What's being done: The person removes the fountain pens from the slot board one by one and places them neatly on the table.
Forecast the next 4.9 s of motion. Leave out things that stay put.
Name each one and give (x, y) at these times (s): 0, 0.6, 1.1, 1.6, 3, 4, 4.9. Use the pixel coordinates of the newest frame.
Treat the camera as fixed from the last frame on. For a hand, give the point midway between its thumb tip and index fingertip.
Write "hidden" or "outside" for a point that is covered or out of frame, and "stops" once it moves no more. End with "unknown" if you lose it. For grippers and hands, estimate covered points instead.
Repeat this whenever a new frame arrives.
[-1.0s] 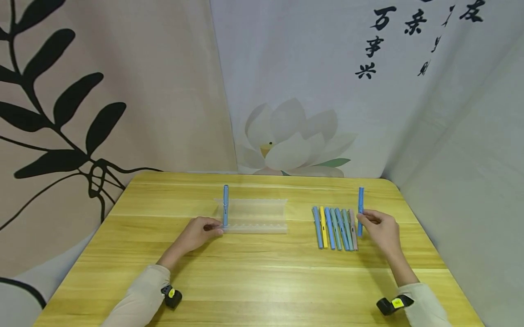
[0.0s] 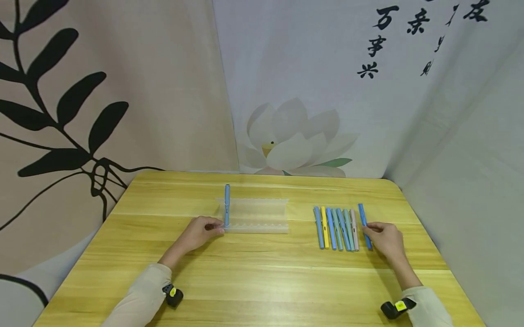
right hand: (359, 226) (359, 229) (358, 230) (355, 218) (283, 209) (245, 211) (227, 209)

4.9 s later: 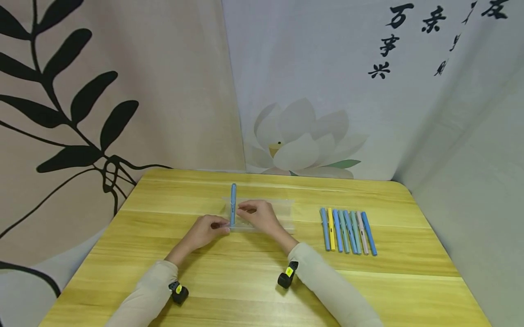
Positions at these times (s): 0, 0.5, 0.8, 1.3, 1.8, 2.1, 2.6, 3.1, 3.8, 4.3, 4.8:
light blue fountain pen: (233, 205) (233, 205) (233, 205) (233, 204) (244, 197) (253, 195) (275, 194) (301, 192) (328, 195) (348, 200) (367, 205)
right hand: (233, 209) (228, 207) (228, 208) (228, 206) (238, 200) (247, 197) (270, 195) (295, 194) (323, 197) (343, 200) (362, 205)

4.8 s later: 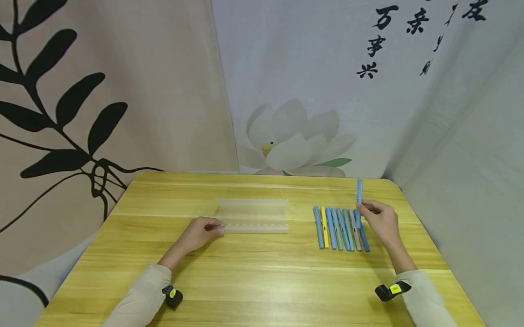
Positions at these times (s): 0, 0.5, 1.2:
light blue fountain pen: (359, 203) (369, 213) (369, 226)
right hand: (354, 203) (363, 213) (364, 225)

